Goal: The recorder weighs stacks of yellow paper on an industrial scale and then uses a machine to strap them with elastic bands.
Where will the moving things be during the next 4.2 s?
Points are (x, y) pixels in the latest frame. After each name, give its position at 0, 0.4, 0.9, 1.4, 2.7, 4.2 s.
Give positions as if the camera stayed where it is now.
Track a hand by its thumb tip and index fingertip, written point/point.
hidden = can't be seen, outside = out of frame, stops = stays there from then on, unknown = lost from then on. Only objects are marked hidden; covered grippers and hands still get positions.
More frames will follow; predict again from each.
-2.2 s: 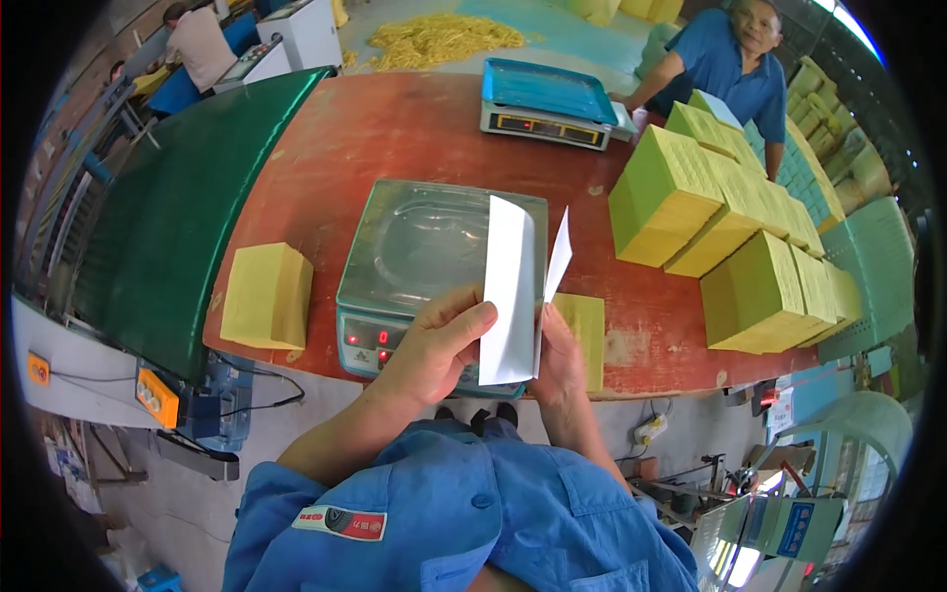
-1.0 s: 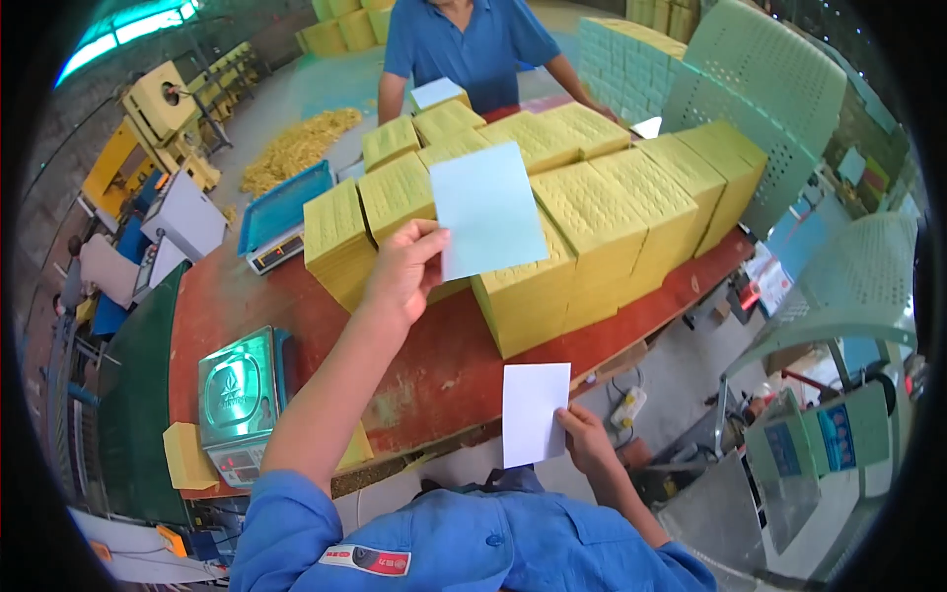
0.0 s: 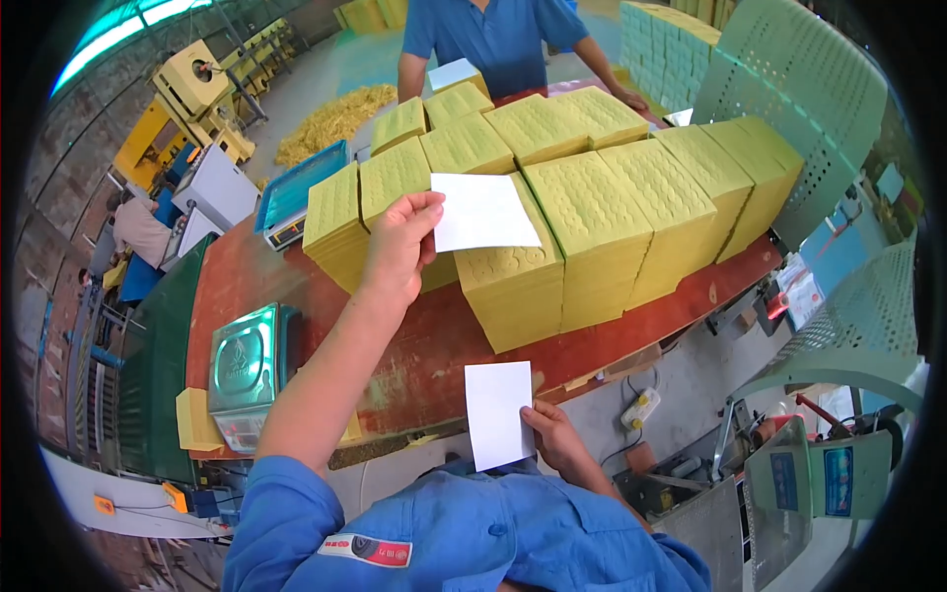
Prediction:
white paper sheet: (482, 212) (498, 220) (498, 223) (516, 234) (451, 372) (663, 559)
white paper sheet: (499, 414) (495, 417) (490, 415) (517, 364) (521, 417) outside
stack of yellow paper: (511, 281) (511, 281) (511, 281) (510, 281) (473, 372) (682, 563)
left hand: (442, 208)/(444, 203) (464, 226)/(462, 221) (451, 222)/(449, 222) (505, 205)/(501, 191) (454, 343)/(453, 281) (682, 543)/(686, 534)
right hand: (524, 409)/(513, 411) (521, 411)/(511, 414) (516, 410)/(504, 410) (551, 369)/(552, 360) (531, 439)/(521, 416) outside

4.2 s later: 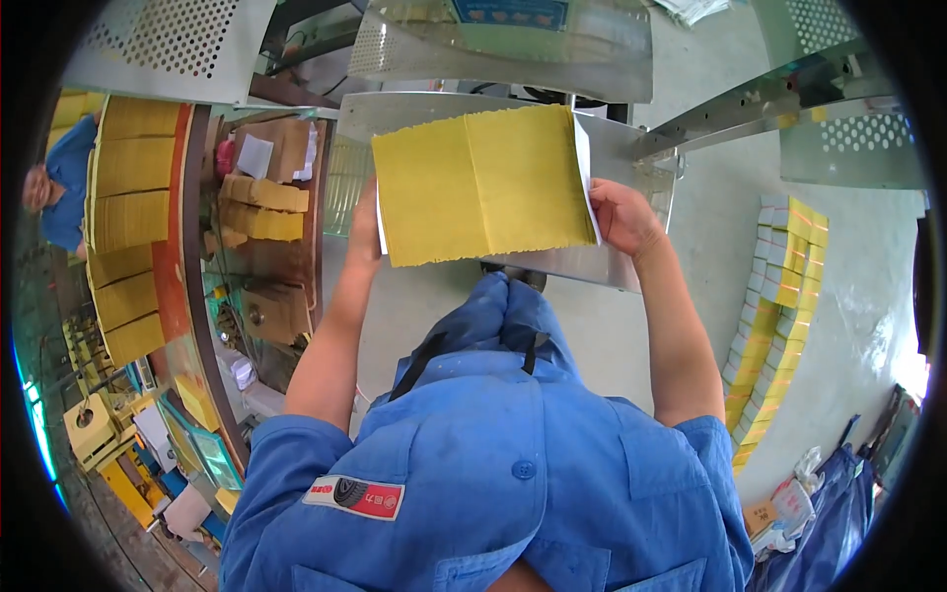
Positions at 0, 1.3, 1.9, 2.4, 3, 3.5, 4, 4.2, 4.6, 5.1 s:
white paper sheet: (380, 222) hidden (389, 174) hidden hidden hidden hidden hidden hidden hidden
white paper sheet: (586, 178) (590, 151) hidden hidden hidden hidden hidden hidden hidden hidden
stack of yellow paper: (482, 186) (483, 190) (502, 190) (491, 184) (514, 140) (490, 180) (536, 132) (540, 132) (551, 107) (550, 97)
left hand: (372, 191)/(393, 175) (382, 195)/(400, 174) (397, 203)/(409, 176) (384, 187)/(407, 171) (456, 155)/(459, 158) (407, 171)/(435, 166) (457, 78)/(491, 89) (445, 77)/(483, 92) (457, 63)/(493, 71) (468, 68)/(487, 63)
right hand: (593, 190)/(570, 182) (605, 180)/(593, 177) (606, 178)/(590, 177) (590, 168)/(576, 159) (453, 121)/(442, 122) (570, 173)/(560, 164) (631, 155)/(614, 145) (641, 149)/(619, 144) (643, 100)/(620, 95) (638, 93)/(615, 92)

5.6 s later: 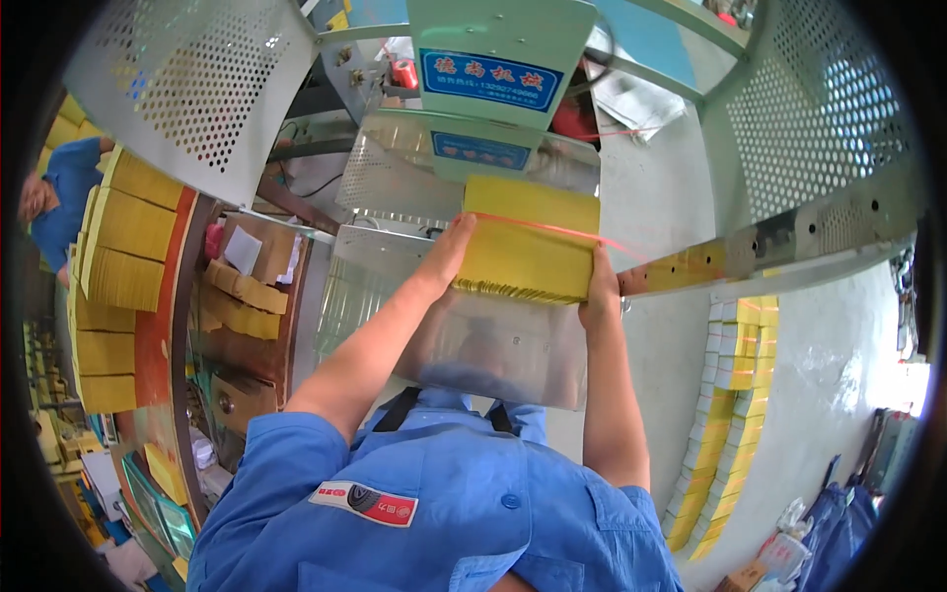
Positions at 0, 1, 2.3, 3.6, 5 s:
stack of yellow paper: (528, 240) (503, 255) (469, 295) (433, 324) (506, 419)
left hand: (476, 216)/(492, 215) (442, 248)/(452, 249) (381, 273)/(396, 278) (435, 352)/(409, 288) (457, 456)/(456, 393)
right hand: (600, 239)/(579, 236) (573, 251)/(553, 242) (553, 299)/(545, 300) (460, 317)/(455, 270) (549, 424)/(546, 406)

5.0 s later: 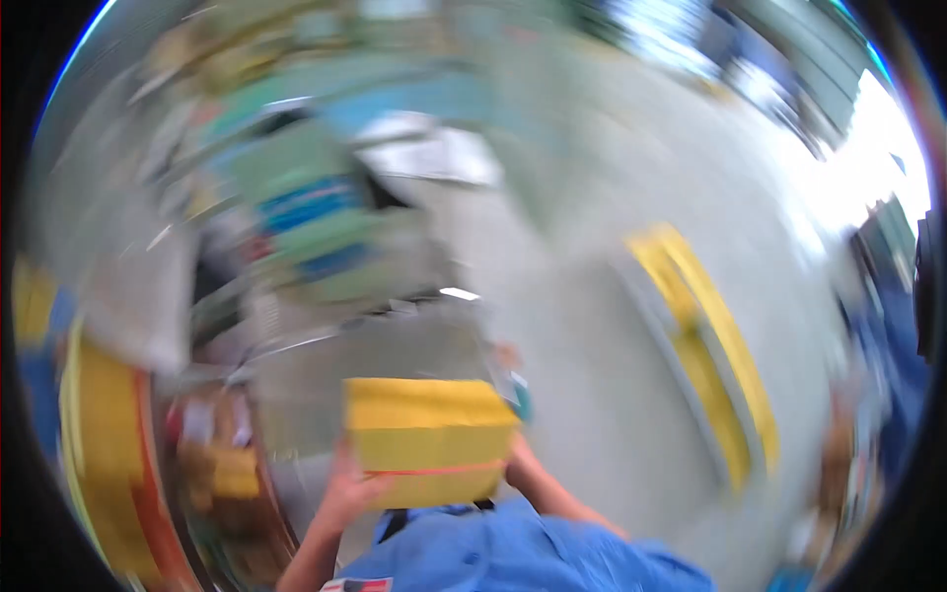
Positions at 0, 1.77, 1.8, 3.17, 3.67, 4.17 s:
stack of yellow paper: (429, 441) (703, 355) (703, 355) (694, 343) (694, 343) hidden
left hand: (394, 480)/(376, 434) (698, 362)/(688, 373) (698, 362)/(688, 373) (688, 375)/(670, 369) (702, 418)/(681, 422) (645, 489)/(628, 488)
right hand: (483, 436)/(475, 425) (709, 350)/(702, 355) (709, 349)/(702, 355) (715, 379)/(711, 384) (721, 427)/(716, 428) (656, 424)/(650, 424)

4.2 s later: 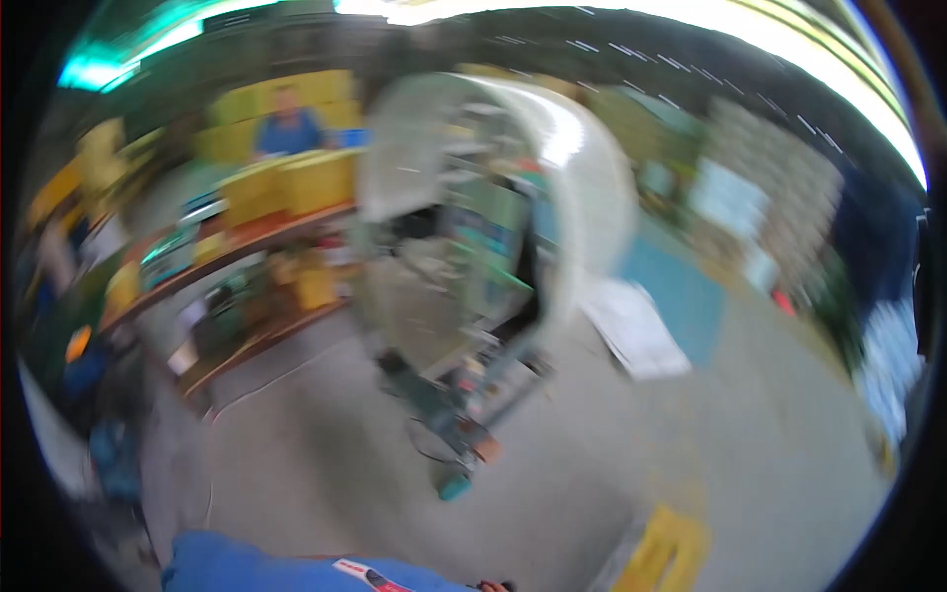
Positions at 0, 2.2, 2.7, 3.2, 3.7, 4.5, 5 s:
small pile of white paper sheets: hidden hidden hidden hidden hidden (198, 245) (178, 259)
left hand: (386, 556)/(387, 549) (244, 254)/(245, 241) (244, 252)/(244, 243) (244, 250)/(244, 243) (243, 260)/(242, 250) (191, 240)/(194, 241) (166, 253)/(169, 258)
right hand: (478, 586)/(476, 581) (342, 272)/(349, 272) (340, 270)/(348, 271) (343, 269)/(351, 271) (350, 284)/(351, 287) (206, 230)/(205, 231) (182, 243)/(185, 244)

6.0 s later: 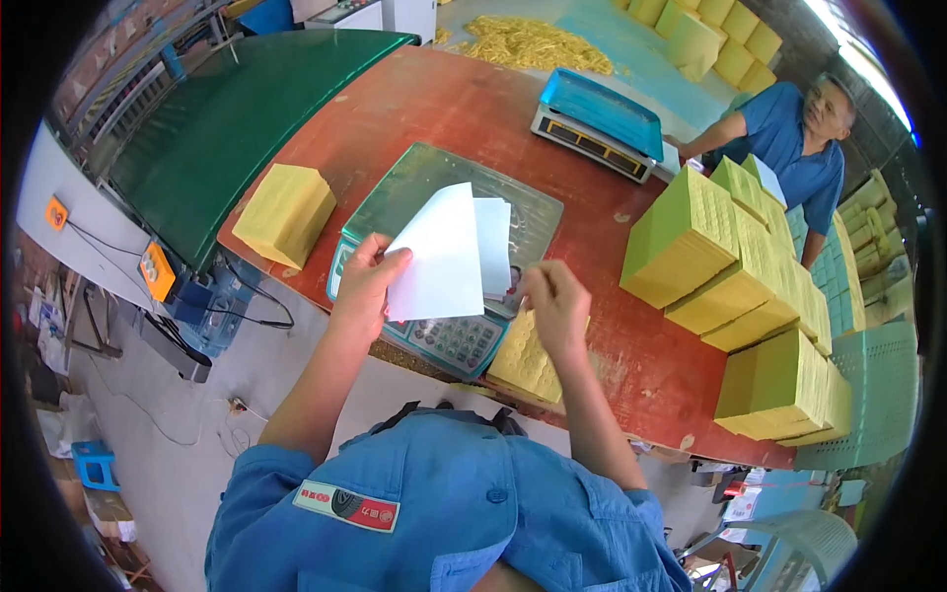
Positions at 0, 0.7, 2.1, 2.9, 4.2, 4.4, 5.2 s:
stack of yellow paper: (768, 386) (768, 386) (768, 386) (768, 386) (766, 388) (761, 391) (710, 426)
white paper sheet: (440, 259) (492, 251) (458, 298) (732, 366) (785, 366) (776, 374) (755, 432)
white paper sheet: hidden hidden (513, 246) (663, 434) (702, 477) (710, 472) (664, 486)
left hand: (411, 254)/(407, 248) (460, 237)/(455, 220) (443, 267)/(432, 264) (725, 342)/(727, 332) (803, 355)/(801, 341) (795, 361)/(795, 348) (768, 421)/(788, 396)
right hand: (532, 273)/(528, 277) (542, 264)/(541, 267) (532, 272)/(535, 285) (665, 459)/(666, 457) (717, 470)/(720, 466) (723, 461)/(723, 461) (671, 477)/(670, 477)

